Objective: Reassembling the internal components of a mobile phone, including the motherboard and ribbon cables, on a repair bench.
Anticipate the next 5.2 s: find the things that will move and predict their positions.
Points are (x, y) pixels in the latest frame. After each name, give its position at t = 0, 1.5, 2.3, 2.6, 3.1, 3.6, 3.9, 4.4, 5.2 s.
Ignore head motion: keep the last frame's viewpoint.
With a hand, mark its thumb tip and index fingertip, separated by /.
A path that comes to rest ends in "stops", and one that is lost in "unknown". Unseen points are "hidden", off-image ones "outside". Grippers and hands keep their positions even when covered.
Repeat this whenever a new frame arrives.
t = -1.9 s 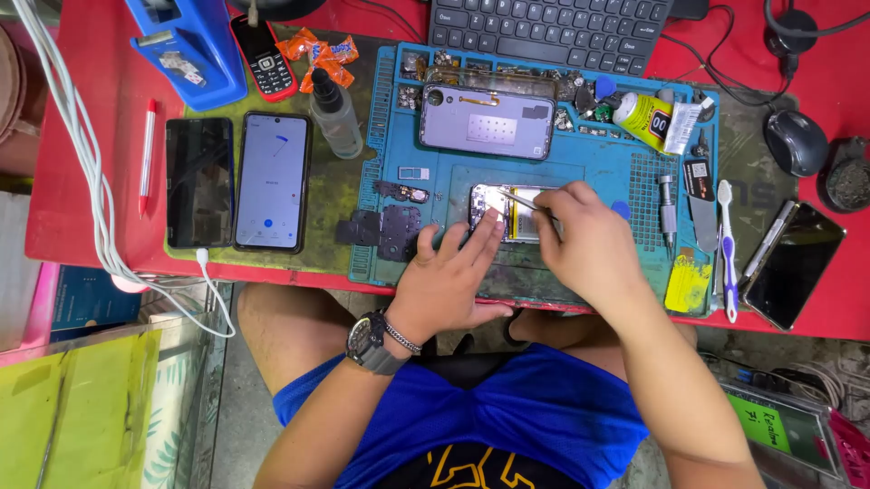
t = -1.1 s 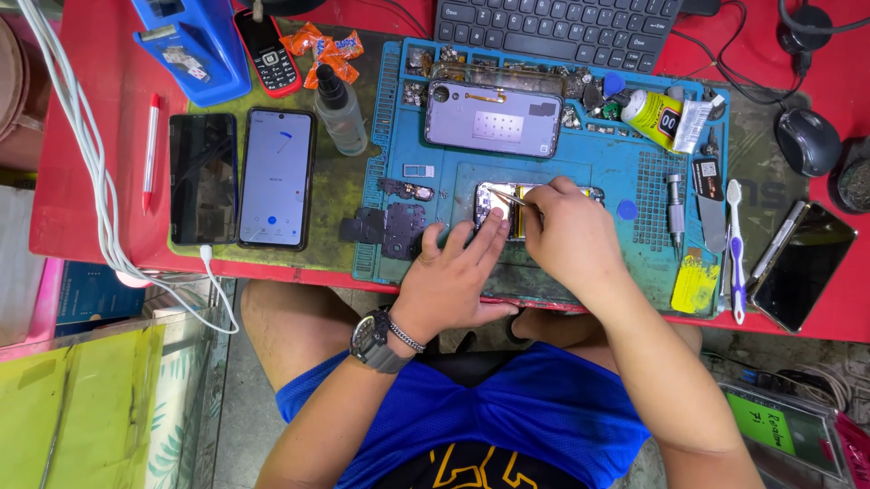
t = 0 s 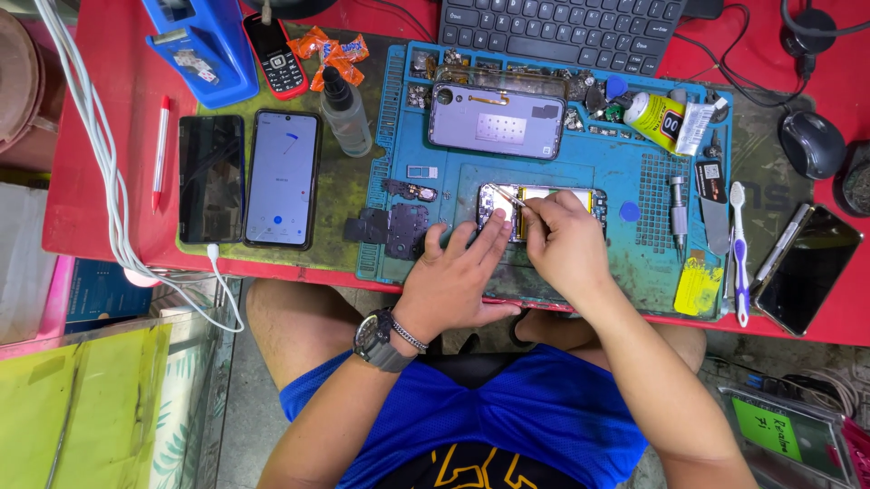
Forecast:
metal tweezers: (519, 202) (521, 208) (544, 197) (550, 196) (544, 202) (580, 230) (584, 243) (551, 250) (529, 245)
left hand: (519, 307)/(507, 224) (517, 308)/(507, 225) (519, 309)/(506, 225) (519, 309)/(506, 226) (524, 308)/(517, 228) (519, 306)/(497, 248) (520, 306)/(498, 247) (519, 306)/(504, 248) (516, 309)/(505, 246)
right hand: (528, 210)/(525, 206) (528, 213)/(525, 214) (555, 206)/(546, 210) (560, 204)/(551, 210) (551, 208)/(551, 206) (581, 241)/(580, 227) (591, 259)/(591, 246) (566, 263)/(558, 256) (544, 270)/(544, 261)

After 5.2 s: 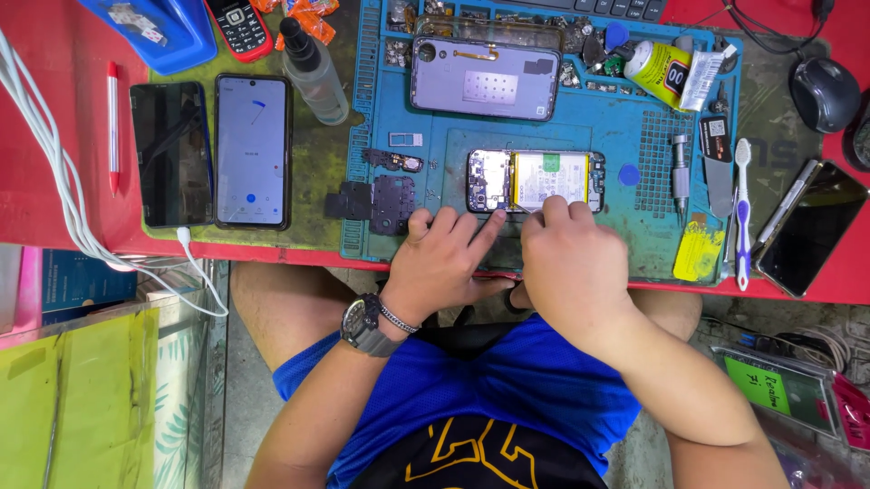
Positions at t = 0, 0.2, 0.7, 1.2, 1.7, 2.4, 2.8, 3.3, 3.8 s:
metal tweezers: (525, 213) (540, 209) (547, 208) (550, 211) (555, 216) (602, 186) (601, 187) (608, 193) (609, 192)
blue phone motherboard: (489, 179) (489, 179) (494, 176) (498, 174) (503, 178) (497, 177) (496, 169) (503, 169) (499, 154)
left hand: (513, 281)/(500, 216) (514, 279)/(500, 217) (517, 278)/(501, 216) (499, 245)/(492, 198) (484, 162)/(488, 150) (472, 157)/(479, 150) (468, 148)/(479, 141) (481, 149)/(491, 144) (477, 128)/(487, 123)
right hand: (542, 240)/(541, 230) (555, 222)/(553, 218) (561, 216)/(550, 208) (557, 218)/(552, 213) (559, 221)/(554, 219) (610, 201)/(615, 186) (605, 200)/(615, 186) (547, 206)/(544, 194) (544, 205)/(542, 195)

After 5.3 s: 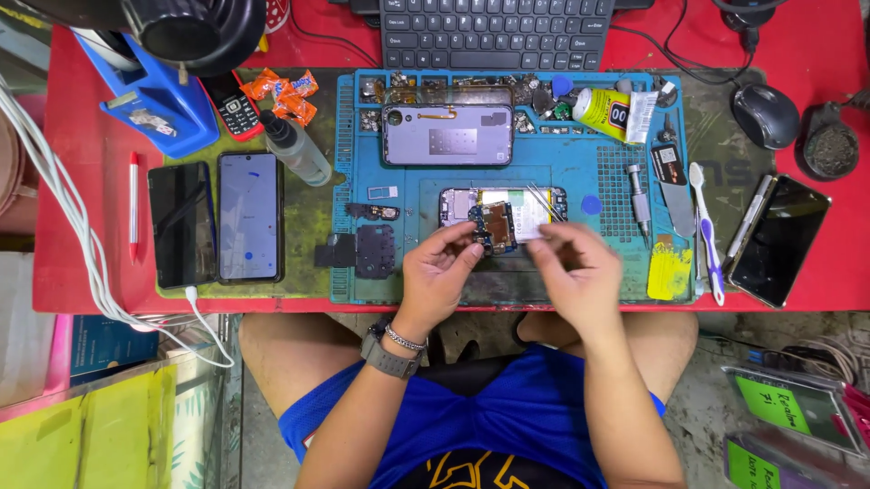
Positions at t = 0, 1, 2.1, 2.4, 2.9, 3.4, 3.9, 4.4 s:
metal tweezers: (555, 215) (601, 215) stops
blue phone motherboard: (495, 227) (496, 233) (502, 223) (507, 232) (485, 234) (484, 250) (492, 225) (497, 223)
left hand: (484, 248)/(474, 221) (461, 228)/(464, 216) (469, 233)/(465, 217) (485, 243)/(477, 221) (483, 256)/(478, 224) (468, 254)/(489, 235) (455, 234)/(458, 217) (465, 241)/(461, 216)
right hand: (534, 242)/(541, 227) (527, 238)/(525, 218) (532, 243)/(538, 205) (527, 260)/(538, 217) (488, 282)/(505, 219) (490, 269)/(500, 220) (509, 246)/(527, 203) (510, 245)/(529, 200)

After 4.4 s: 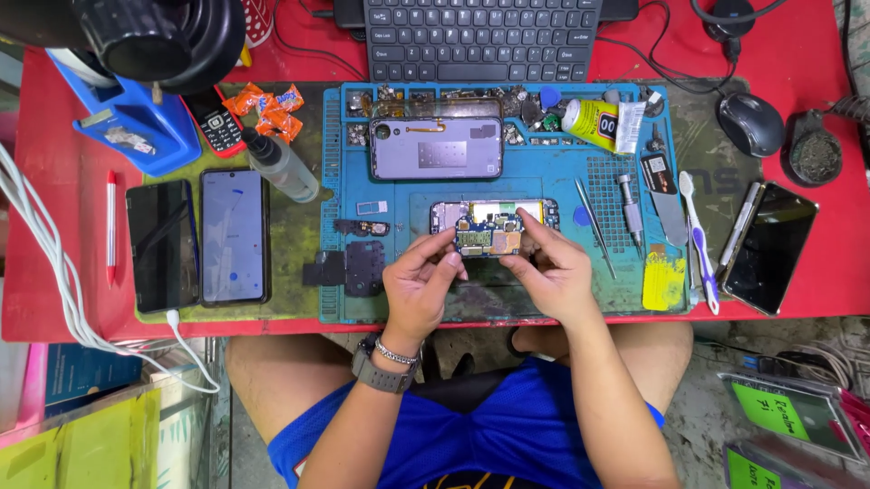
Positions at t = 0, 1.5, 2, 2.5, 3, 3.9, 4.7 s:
blue phone motherboard: (488, 236) (491, 246) (525, 285) (524, 287) (524, 270) (512, 300) (525, 265)
left hand: (456, 256)/(452, 230) (457, 260)/(453, 238) (478, 313)/(472, 279) (477, 312)/(470, 288) (484, 295)/(478, 254) (470, 303)/(527, 278) (489, 293)/(479, 232)
right hand: (502, 258)/(520, 212) (513, 274)/(525, 228) (557, 321)/(573, 257) (550, 322)/(570, 256) (548, 315)/(571, 258) (523, 328)/(555, 263) (541, 301)/(576, 231)

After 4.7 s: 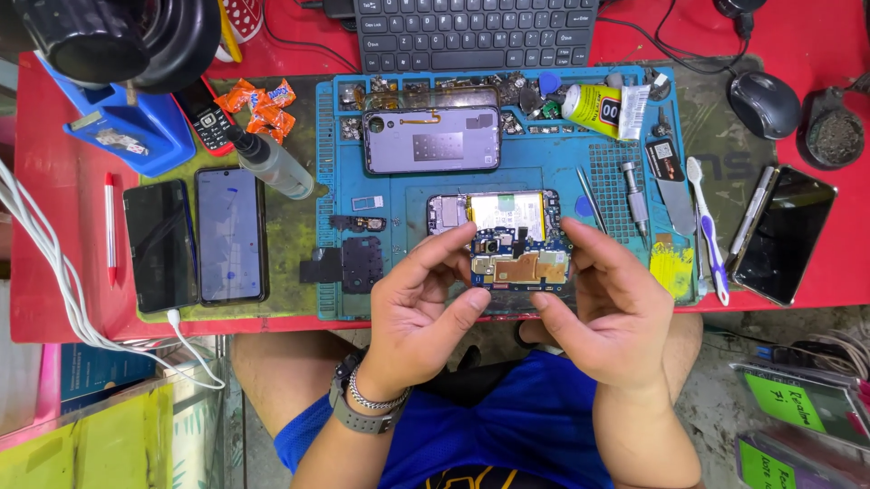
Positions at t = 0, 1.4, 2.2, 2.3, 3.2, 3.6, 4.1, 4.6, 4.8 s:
blue phone motherboard: (519, 262) (496, 261) (499, 257) (499, 258) (519, 275) (509, 269) (500, 265) (507, 247) (502, 246)
left hand: (481, 292)/(470, 229) (495, 299)/(474, 212) (500, 273)/(503, 242) (497, 272)/(507, 243) (507, 314)/(505, 239) (500, 302)/(495, 231) (489, 305)/(487, 231) (495, 275)/(502, 230) (489, 267)/(507, 234)
right hand: (538, 298)/(574, 225) (515, 293)/(534, 229) (510, 264)/(503, 264) (512, 265)/(506, 268) (473, 351)/(491, 260) (469, 340)/(480, 266) (521, 281)/(515, 272) (511, 267)/(501, 268) (510, 260)/(501, 264)

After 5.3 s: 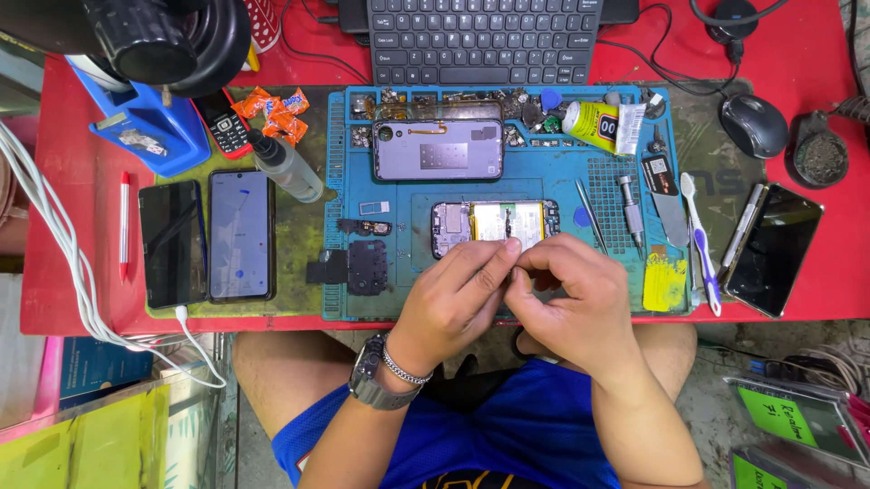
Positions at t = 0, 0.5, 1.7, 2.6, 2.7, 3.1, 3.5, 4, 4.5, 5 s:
blue phone motherboard: (510, 244) (508, 247) (513, 252) (471, 263) (469, 265) (470, 266) (469, 261) (467, 267) (467, 271) (471, 291)
tiny black camera module: hidden hidden (529, 249) (510, 230) (508, 228) stops
left hand: (506, 267)/(527, 244) (501, 265)/(516, 237) (513, 278)/(503, 227) (481, 286)/(449, 236) (480, 286)/(447, 237) (481, 288)/(449, 238) (477, 286)/(446, 234) (471, 299)/(444, 236) (469, 303)/(447, 239) (483, 328)/(463, 251)
right hand: (512, 259)/(513, 273) (516, 253)/(513, 265) (537, 245)/(535, 250) (543, 212)/(543, 211) (526, 205)/(525, 206) (517, 227)/(514, 226) (526, 236)/(521, 231) (523, 251)/(510, 233) (516, 263)/(504, 247) (504, 284)/(499, 268)

